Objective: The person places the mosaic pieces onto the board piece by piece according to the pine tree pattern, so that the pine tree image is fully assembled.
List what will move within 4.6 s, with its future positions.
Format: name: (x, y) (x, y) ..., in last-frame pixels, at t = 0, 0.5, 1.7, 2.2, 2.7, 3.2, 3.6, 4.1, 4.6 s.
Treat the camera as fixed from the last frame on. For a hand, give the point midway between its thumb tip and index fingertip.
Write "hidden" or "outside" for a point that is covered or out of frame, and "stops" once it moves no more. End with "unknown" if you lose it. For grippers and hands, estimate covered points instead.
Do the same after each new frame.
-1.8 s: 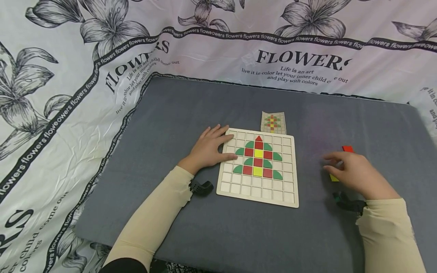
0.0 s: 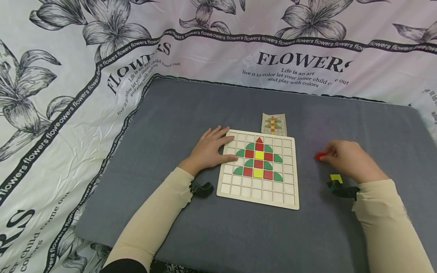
red square mosaic tile: (321, 156) (287, 163) (258, 183) stops
yellow square mosaic tile: (336, 178) (336, 178) (336, 178) (336, 178) (336, 178) (337, 179) (328, 186) (294, 188) hidden
right hand: (324, 159) (291, 165) (262, 184) (278, 176) (305, 167) (332, 178) (327, 186) (298, 188) unknown

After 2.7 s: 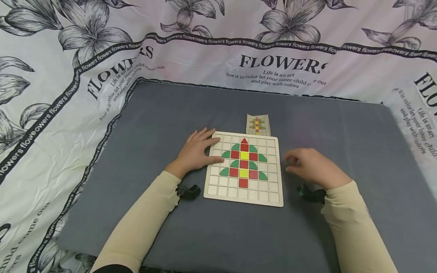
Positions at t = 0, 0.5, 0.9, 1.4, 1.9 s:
yellow square mosaic tile: (317, 175) (317, 175) (309, 183) (277, 186) hidden
right hand: (287, 165) (313, 174) (308, 183) (280, 185) unknown

